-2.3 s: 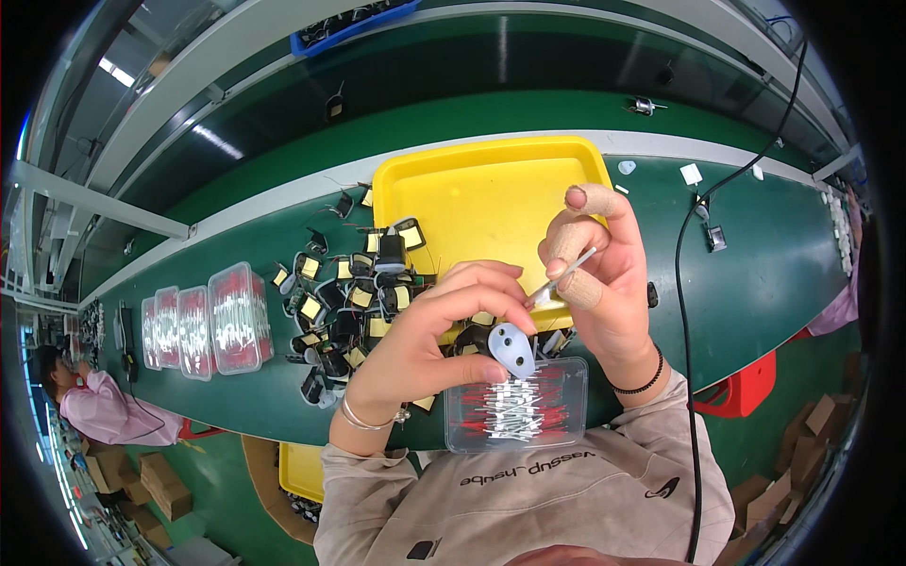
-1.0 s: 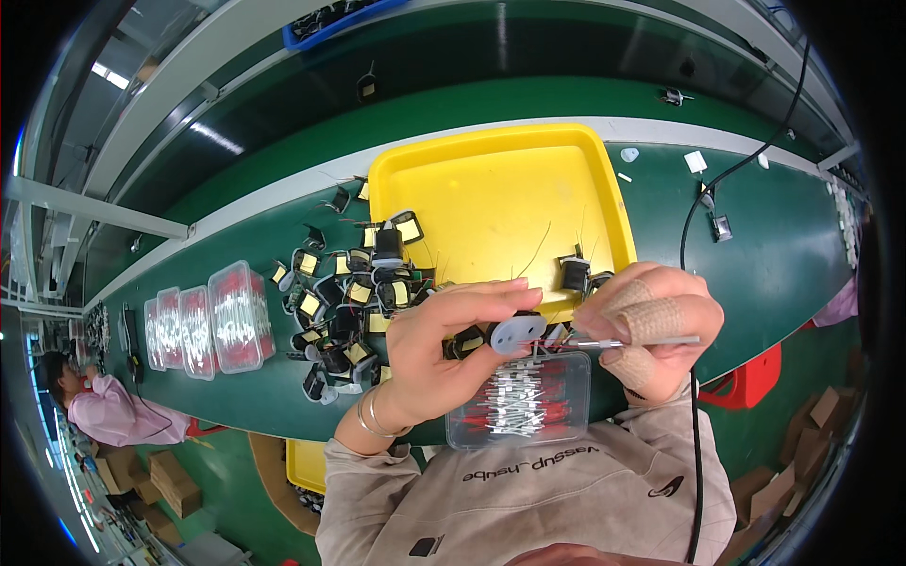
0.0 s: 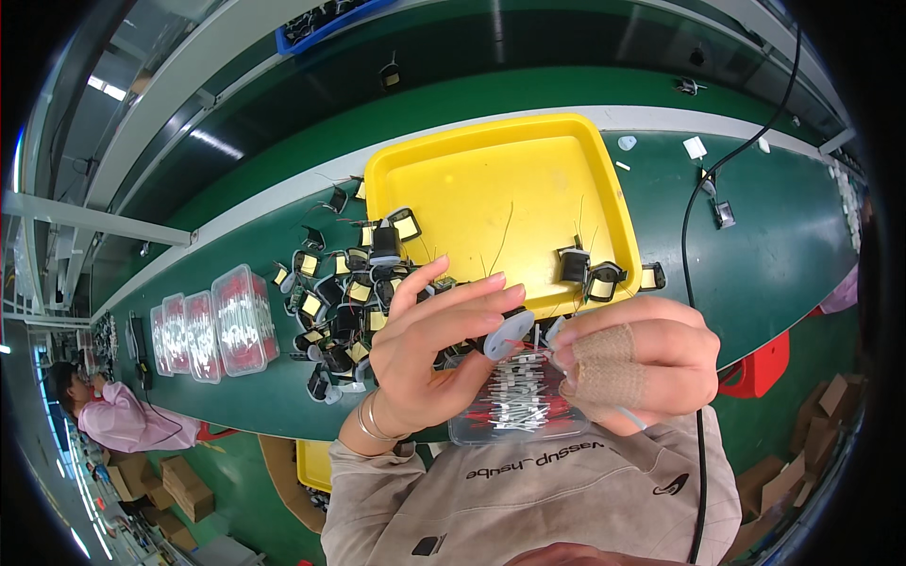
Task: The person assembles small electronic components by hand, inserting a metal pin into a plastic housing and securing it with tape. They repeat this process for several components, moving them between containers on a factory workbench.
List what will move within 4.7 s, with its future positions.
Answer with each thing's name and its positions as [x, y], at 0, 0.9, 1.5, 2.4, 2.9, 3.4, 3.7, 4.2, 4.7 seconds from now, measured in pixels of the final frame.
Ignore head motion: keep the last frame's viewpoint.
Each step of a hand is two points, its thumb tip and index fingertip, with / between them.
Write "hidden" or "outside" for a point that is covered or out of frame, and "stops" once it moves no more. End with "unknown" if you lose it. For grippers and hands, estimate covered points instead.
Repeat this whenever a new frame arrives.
black housing with gray oval cap: [504, 337] [501, 344] [500, 358] [480, 344] [453, 318] [463, 86] [460, 100] stops
metal pin with red wires: [583, 382] [573, 398] hidden hidden [516, 307] [493, 59] [481, 82] stops
black housing with gray oval cap: [573, 265] [573, 265] [573, 265] [573, 265] [573, 265] [573, 265] [580, 269] [577, 255] [572, 236]
left hand: [484, 330]/[492, 312] [511, 343]/[492, 313] [515, 353]/[500, 314] [498, 351]/[463, 338] [479, 333]/[446, 305] [445, 100]/[428, 74] [578, 257]/[566, 232] [598, 271]/[565, 243] [584, 239]/[571, 204]
right hand: [576, 378]/[568, 368] [578, 389]/[563, 386] [548, 362]/[533, 352] [552, 339]/[528, 315] [508, 307]/[507, 286] [654, 173]/[670, 103] [666, 285]/[680, 220] [548, 393]/[531, 381] [537, 396]/[512, 386]

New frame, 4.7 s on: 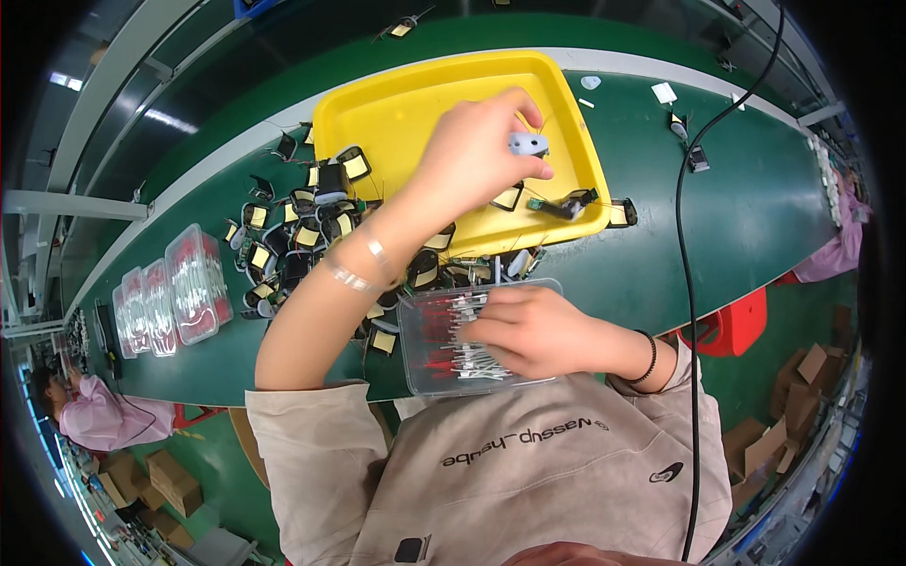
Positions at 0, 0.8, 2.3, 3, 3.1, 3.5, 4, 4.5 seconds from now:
black housing with gray oval cap: [525, 146] [463, 237] [481, 209] [466, 197] [466, 196] [462, 198] [459, 198] [471, 215]
metal pin with red wires: hidden [506, 106] [591, 148] [578, 241] [578, 244] [580, 239] [567, 280] [576, 222]
left hand: [544, 165]/[527, 130] [487, 301]/[503, 239] [502, 254]/[471, 199] [475, 240]/[445, 188] [475, 238]/[444, 188] [469, 236]/[438, 193] [468, 236]/[432, 192] [467, 242]/[450, 219]
right hand: [502, 340]/[474, 329] [513, 162]/[526, 79] [534, 189]/[535, 159] [507, 254]/[514, 202] [507, 256]/[516, 203] [505, 261]/[513, 201] [527, 272]/[507, 228] [518, 257]/[513, 206]

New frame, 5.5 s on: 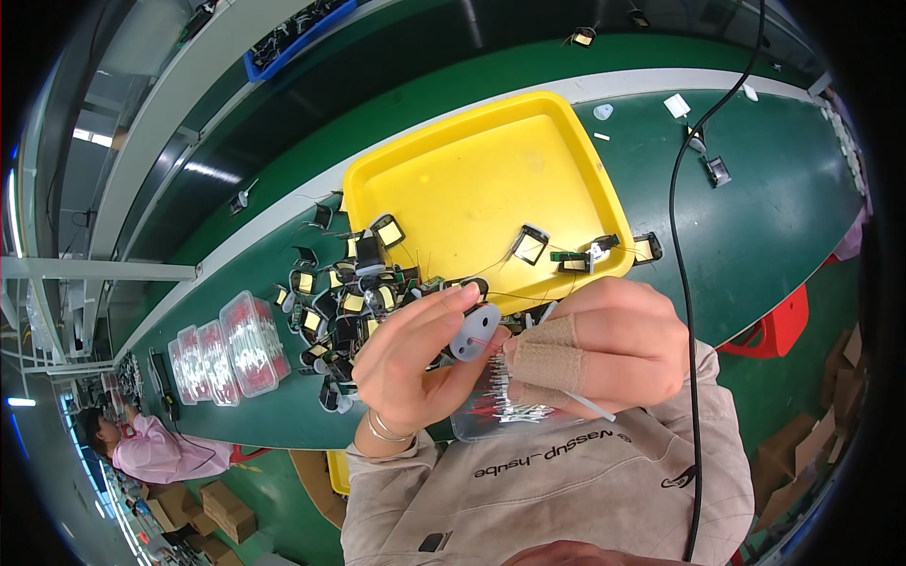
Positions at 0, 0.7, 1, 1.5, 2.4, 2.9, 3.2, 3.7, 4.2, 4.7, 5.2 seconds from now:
black housing with gray oval cap: [471, 333] [467, 343] [464, 340] [470, 335] [409, 114] [427, 112] stops
metal pin with red wires: [566, 392] [537, 342] [504, 333] [480, 212] [446, 84] [416, 79] stops
black housing with gray oval cap: [529, 246] [529, 246] [529, 246] [529, 246] [529, 246] [545, 257] [479, 261] [408, 419] [382, 390] [476, 367] [464, 312]
metal pin with red wires: hidden hidden hidden hidden hidden hidden hidden hidden [564, 275] [535, 285] [608, 290]
left hand: [497, 322]/[456, 302] [506, 350]/[460, 319] [509, 344]/[467, 320] [485, 345]/[459, 334] [410, 116]/[411, 109] [544, 233]/[540, 219] [492, 189]/[478, 169] [438, 260]/[416, 230] [458, 366]/[437, 302] [508, 397]/[512, 337] [507, 327]/[490, 280]
right hand: [544, 365]/[518, 348] [521, 340]/[501, 291] [531, 340]/[513, 307] [527, 324]/[508, 300] [607, 134]/[604, 76] [648, 270]/[659, 164] [558, 365]/[543, 342] [540, 397]/[514, 393] [554, 295]/[543, 208] [525, 293]/[497, 228] [574, 293]/[579, 269]

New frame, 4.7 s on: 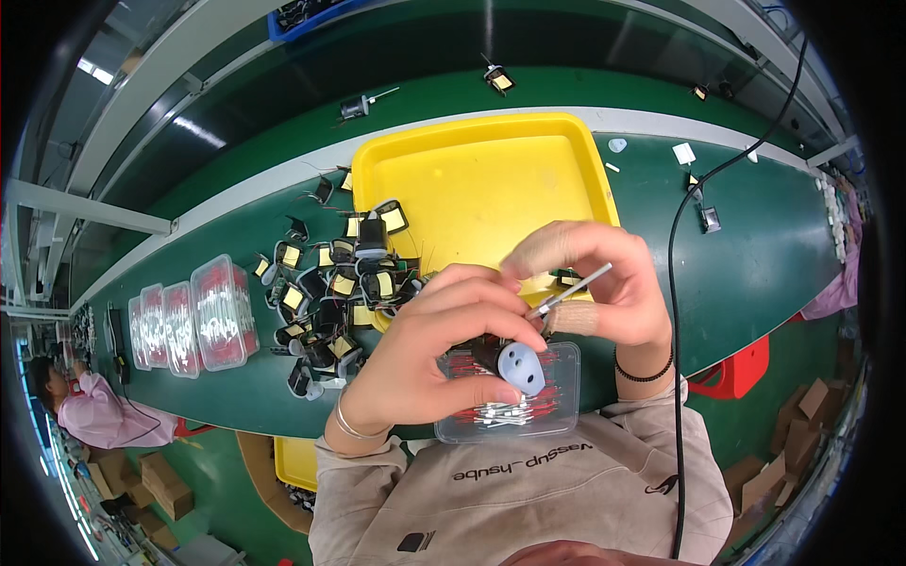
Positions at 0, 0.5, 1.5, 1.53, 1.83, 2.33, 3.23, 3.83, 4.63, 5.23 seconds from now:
black housing with gray oval cap: [512, 364] [516, 303] [537, 301] [536, 301] [536, 307] [533, 319] [539, 320] [542, 323] [547, 322] [542, 331]
metal pin with red wires: [569, 291] [637, 309] [586, 374] [586, 377] [585, 389] [586, 399] [592, 390] [591, 394] [593, 399] [589, 416]
left hand: [520, 399]/[531, 340] [521, 331]/[517, 282] [505, 323]/[489, 288] [504, 324]/[488, 289] [505, 328]/[486, 295] [509, 337]/[482, 305] [506, 335]/[476, 305] [497, 333]/[476, 306] [494, 332]/[480, 308] [501, 342]/[481, 317]
right hand: [553, 299]/[544, 231] [604, 304]/[620, 282] [568, 345]/[565, 326] [567, 345]/[566, 326] [562, 352]/[566, 336] [566, 365]/[568, 356] [570, 358]/[571, 346] [573, 358]/[567, 348] [571, 369]/[570, 353] [570, 372]/[570, 370]

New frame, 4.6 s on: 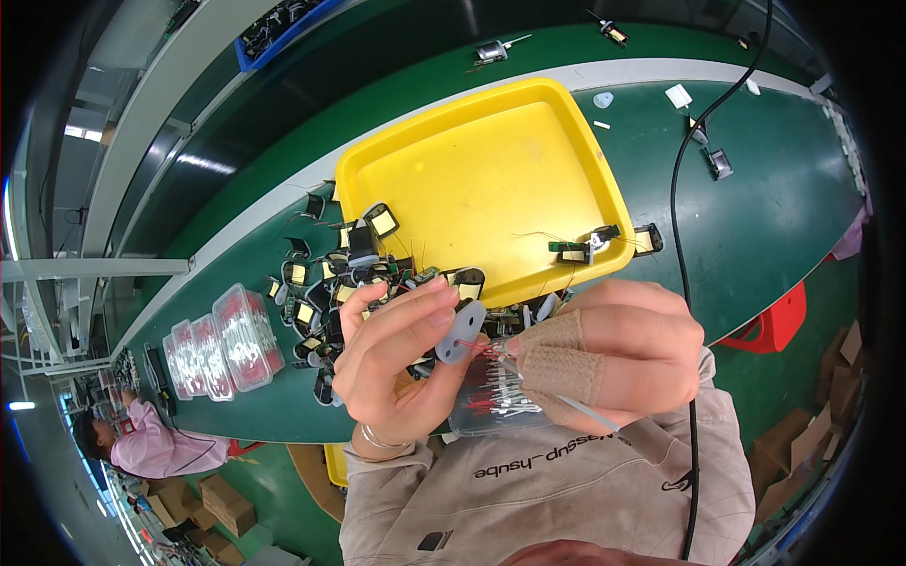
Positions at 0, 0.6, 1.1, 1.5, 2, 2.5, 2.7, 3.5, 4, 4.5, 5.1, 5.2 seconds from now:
black housing with gray oval cap: [457, 333] [458, 341] [452, 349] [448, 343] [438, 360] [423, 305] [407, 241] [611, 55] stops
metal pin with red wires: [563, 398] [558, 419] [529, 343] [505, 321] [485, 352] [500, 281] [494, 224] [628, 50] stops
black housing with gray oval cap: [603, 236] [603, 236] [603, 236] [603, 236] [603, 236] [611, 221] [613, 217] [618, 208] [546, 233] [338, 309] [419, 278] [460, 312]
metal pin with red wires: hidden hidden hidden hidden hidden hidden hidden hidden hidden hidden [625, 210] [588, 203]
left hand: [474, 326]/[441, 308] [482, 336]/[442, 317] [492, 354]/[452, 306] [493, 346]/[449, 334] [479, 365]/[450, 342] [468, 314]/[449, 280] [454, 244]/[438, 212] [605, 236]/[617, 219] [545, 155]/[548, 130] [314, 305]/[303, 271] [414, 295]/[428, 216] [470, 342]/[484, 273]
right hand: [543, 363]/[527, 351] [540, 368]/[529, 370] [506, 353]/[483, 282] [519, 321]/[508, 293] [517, 358]/[494, 329] [518, 261]/[511, 242] [517, 221]/[508, 202] [769, 193]/[785, 95] [601, 365]/[570, 285] [548, 376]/[511, 367] [617, 230]/[616, 118] [582, 220]/[583, 122]

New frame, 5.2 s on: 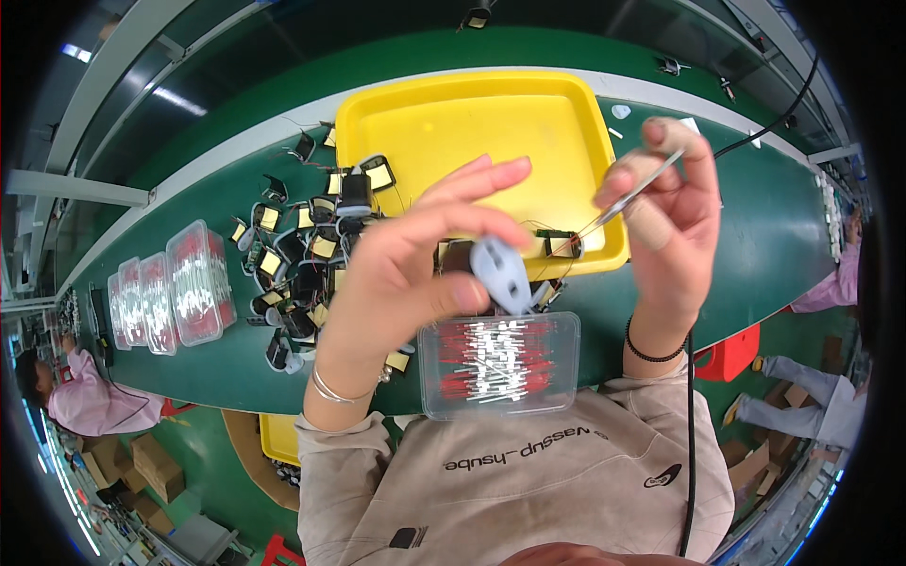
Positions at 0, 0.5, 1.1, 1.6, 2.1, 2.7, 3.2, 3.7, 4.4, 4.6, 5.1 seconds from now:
black housing with gray oval cap: [491, 273] [524, 294] [527, 286] [523, 284] [522, 289] [510, 291] [500, 293] [497, 278] [480, 264] [477, 233] [440, 27]
metal pin with red wires: [637, 190] [648, 192] [660, 259] [642, 326] [627, 350] [625, 359] [593, 276] [541, 268] [533, 252] [544, 225] [460, 16]
left hand: [501, 308]/[522, 236] [534, 337]/[550, 276] [535, 294]/[526, 256] [524, 288]/[527, 257] [528, 299]/[522, 259] unknown
right hand: [629, 204]/[648, 116] [643, 196]/[675, 124] [618, 268]/[693, 210] [597, 335]/[643, 312] [582, 358]/[620, 354] [592, 371]/[628, 363] [566, 280]/[584, 222] [557, 280]/[563, 240] [531, 261]/[527, 234] [553, 229]/[545, 205] [719, 143]/[744, 80]

